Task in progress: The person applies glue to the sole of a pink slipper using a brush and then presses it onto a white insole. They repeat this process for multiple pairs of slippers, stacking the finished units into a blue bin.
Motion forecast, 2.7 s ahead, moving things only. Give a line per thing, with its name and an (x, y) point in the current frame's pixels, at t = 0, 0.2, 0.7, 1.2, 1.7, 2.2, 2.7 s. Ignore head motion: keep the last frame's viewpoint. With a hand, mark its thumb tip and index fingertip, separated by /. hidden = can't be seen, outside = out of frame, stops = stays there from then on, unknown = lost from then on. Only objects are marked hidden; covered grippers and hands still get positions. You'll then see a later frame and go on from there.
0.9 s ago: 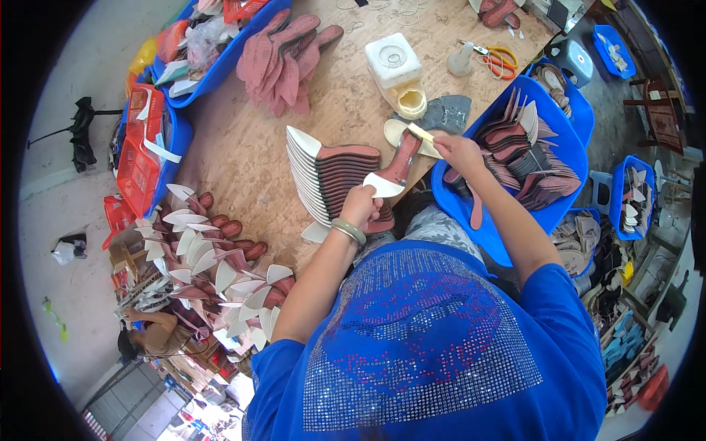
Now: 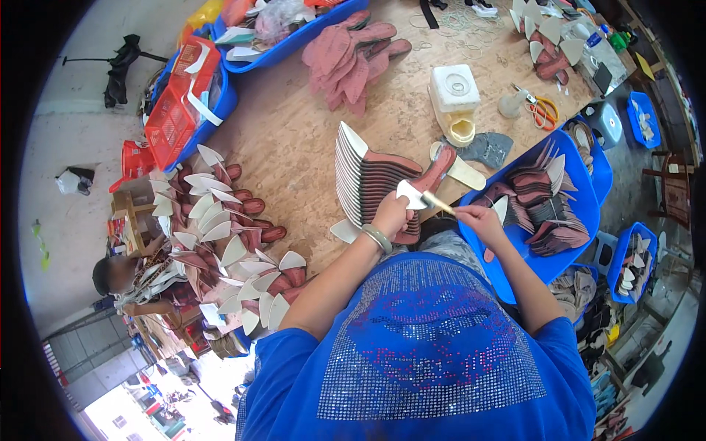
wooden-handled glue brush: (441, 205) (442, 200) (473, 166) (484, 167) (481, 162) (477, 137) (480, 140)
pink insole with white pointed toe: (428, 180) (423, 175) (290, 157) (285, 101) (292, 87) stops
pink insole with white pointed toe: (397, 238) (397, 238) (397, 238) (397, 238) (397, 238) (385, 240) (350, 199)
left hand: (407, 200)/(413, 201) (404, 197)/(409, 197) (276, 185)/(281, 185) (295, 130)/(285, 121) (346, 249)/(344, 224) (350, 254)/(354, 242) (315, 216)/(314, 212)
right hand: (459, 215)/(456, 211) (460, 208)/(456, 206) (490, 181)/(481, 177) (500, 184)/(491, 180) (496, 176)/(490, 174) (490, 149)/(491, 145) (495, 155)/(495, 151)

